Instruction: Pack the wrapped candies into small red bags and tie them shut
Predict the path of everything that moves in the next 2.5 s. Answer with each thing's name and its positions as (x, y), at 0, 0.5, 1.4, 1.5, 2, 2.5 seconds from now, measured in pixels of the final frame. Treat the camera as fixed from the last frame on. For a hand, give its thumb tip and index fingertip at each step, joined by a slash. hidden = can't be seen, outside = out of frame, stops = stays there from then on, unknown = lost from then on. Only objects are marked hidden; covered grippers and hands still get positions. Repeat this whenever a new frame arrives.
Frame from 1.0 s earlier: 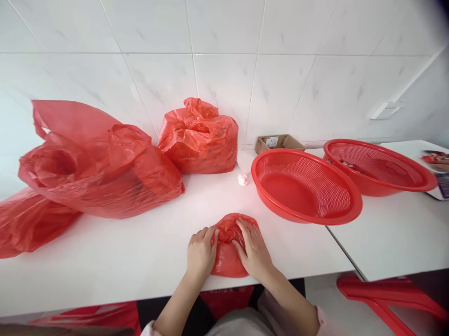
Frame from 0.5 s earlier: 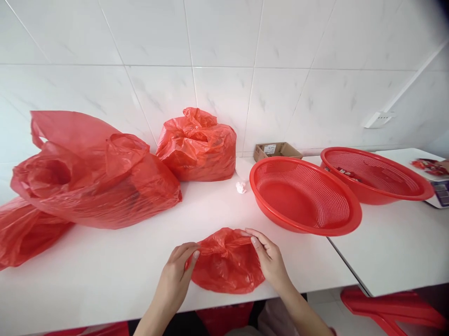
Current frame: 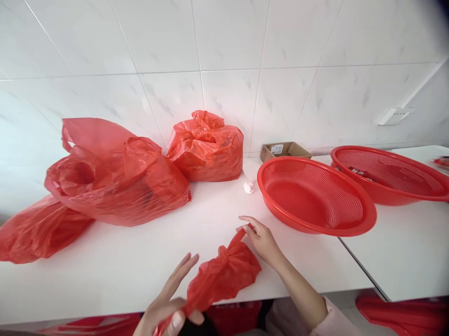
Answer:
small red plastic bag: (224, 273) (241, 279) (223, 243) (221, 252) (221, 266) (217, 258)
left hand: (184, 305)/(197, 321) (238, 240)/(238, 250) (211, 250)/(221, 245) (209, 246)/(217, 234) (212, 233)/(218, 232) (201, 226)/(204, 224)
right hand: (244, 225)/(238, 220) (217, 221)/(212, 193) (233, 233)/(221, 222) (226, 237)/(216, 225) (225, 231)/(218, 237) (236, 245)/(230, 250)

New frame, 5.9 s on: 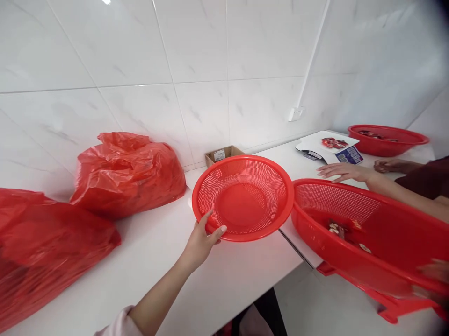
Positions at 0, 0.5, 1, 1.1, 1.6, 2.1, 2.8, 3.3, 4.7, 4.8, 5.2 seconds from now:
small red plastic bag: hidden hidden hidden hidden hidden hidden hidden hidden (113, 290) (139, 296) (165, 304)
red plastic colander basket: (243, 198) (287, 177) (287, 162) stops
red plastic colander basket: hidden hidden (281, 233) (260, 212) (234, 200) stops
large open red plastic bag: (46, 250) (46, 250) (46, 250) (46, 250) outside outside hidden outside outside stops
dark red candy packet with ornate white label: hidden hidden (258, 225) (245, 211) (230, 198) stops
red square candy with round label: hidden hidden (278, 234) (261, 218) (244, 206) stops
narrow dark wrapped candy: hidden hidden (248, 253) (238, 230) hidden hidden hidden hidden hidden hidden (219, 215)
dark red candy packet with rectangular label: hidden hidden (234, 226) (225, 211) (213, 199) stops
red square candy with round label: hidden hidden (236, 218) (226, 204) (216, 193) stops
small dark red wrapped candy: hidden hidden (258, 214) (245, 202) (233, 191) stops
small orange-red wrapped candy: hidden hidden (268, 206) (255, 195) (242, 185) stops
left hand: (225, 221)/(211, 209) (279, 190)/(260, 174) (169, 234)/(175, 226) (80, 250)/(91, 241) outside outside outside outside (82, 299)/(83, 300) (93, 293)/(97, 292) (87, 332)/(125, 295)

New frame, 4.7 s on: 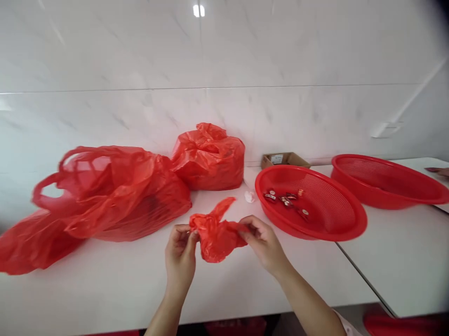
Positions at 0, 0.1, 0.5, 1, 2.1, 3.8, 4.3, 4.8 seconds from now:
small red plastic bag: (217, 235) (230, 248) (254, 262) (244, 264) (241, 265) (257, 277) (260, 272) (264, 268)
left hand: (198, 232)/(194, 233) (201, 231)/(199, 232) (210, 253)/(216, 243) (212, 269)/(214, 256) (218, 260)/(221, 247) (215, 274)/(220, 247) unknown
right hand: (238, 232)/(238, 232) (263, 229)/(262, 230) (291, 237)/(286, 231) (287, 238)/(279, 229) (272, 253)/(266, 238) (304, 216)/(300, 207) (303, 224)/(292, 209) (283, 201)/(284, 193)

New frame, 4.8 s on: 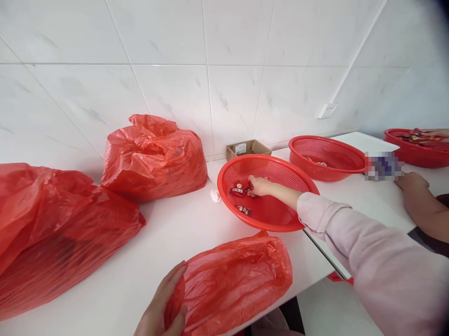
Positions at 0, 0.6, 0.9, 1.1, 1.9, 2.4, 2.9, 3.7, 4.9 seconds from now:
dark red candy packet with ornate white label: (251, 192) (251, 193) (218, 291) (218, 291) (218, 291) (218, 291) (218, 291) hidden hidden
red square candy with round label: hidden (256, 182) (230, 253) stops
narrow dark wrapped candy: (244, 210) (244, 210) (244, 210) (244, 210) (241, 195) (239, 186) (201, 283) stops
dark red candy packet with rectangular label: (237, 191) (237, 191) (237, 191) (237, 191) (239, 191) (240, 187) (211, 297) stops
red square candy with round label: (239, 186) (239, 186) (239, 186) (239, 186) (239, 186) (239, 186) (239, 186) (239, 187) (257, 201)
small dark red wrapped candy: (256, 187) (256, 187) (256, 187) (256, 187) (256, 187) (256, 187) (256, 187) hidden (259, 203)
left hand: (179, 297)/(185, 267) (187, 295)/(191, 260) (194, 299)/(196, 258) (190, 301)/(191, 261) (185, 302)/(184, 264) (184, 298)/(183, 262) (192, 293)/(186, 254) (184, 298)/(181, 261) (188, 293)/(184, 257)
right hand: (248, 195)/(248, 186) (256, 194)/(245, 185) (233, 261)/(214, 252) (231, 266)/(212, 249) (240, 196)/(238, 188) (239, 192)/(236, 192) (226, 236)/(213, 238) (237, 192)/(239, 186) (267, 216)/(257, 205)

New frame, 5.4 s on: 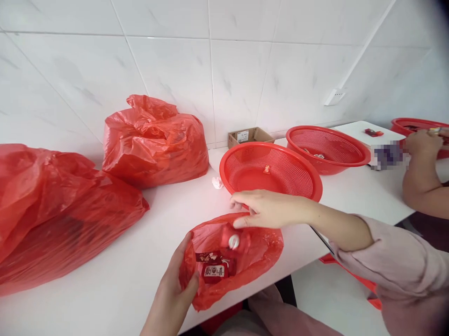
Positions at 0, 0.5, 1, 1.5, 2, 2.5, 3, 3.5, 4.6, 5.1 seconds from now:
small red plastic bag: (233, 256) (228, 257) (224, 263) (211, 272) (205, 300) (198, 291) (168, 264) (168, 296) (171, 290) (178, 264)
red square candy with round label: (234, 242) (220, 262) (220, 262) hidden hidden hidden hidden hidden hidden hidden
small orange-red wrapped candy: (267, 169) (251, 201) (230, 242) hidden hidden hidden hidden hidden hidden hidden
left hand: (196, 264)/(189, 234) (191, 277)/(188, 244) (189, 284)/(187, 276) (142, 290)/(137, 282) (93, 316)/(116, 293) (91, 311)/(117, 283) (107, 273)/(93, 225) (88, 308)/(89, 217) (159, 209)/(167, 234) (179, 241)/(187, 240)

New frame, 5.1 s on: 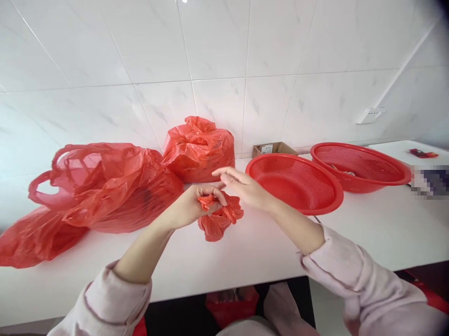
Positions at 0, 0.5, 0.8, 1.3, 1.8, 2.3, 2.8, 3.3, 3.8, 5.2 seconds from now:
small red plastic bag: (218, 217) (220, 238) (224, 243) (228, 249) (230, 252) (228, 253) (207, 260) (221, 259) (217, 242) (216, 262)
left hand: (219, 206)/(224, 206) (205, 217)/(213, 206) (191, 239)/(200, 234) (206, 234)/(209, 220) (213, 251)/(220, 231) (201, 244)/(208, 236) (188, 240)/(199, 245) (220, 229)/(220, 242) (204, 220)/(212, 215) (208, 237)/(209, 237)
right hand: (222, 180)/(214, 183) (237, 208)/(236, 219) (251, 221)/(250, 230) (241, 223)/(243, 229) (239, 241)/(237, 224) (253, 224)/(246, 218) (235, 214)/(228, 213) (204, 214)/(194, 206) (229, 209)/(229, 213) (217, 235)/(213, 233)

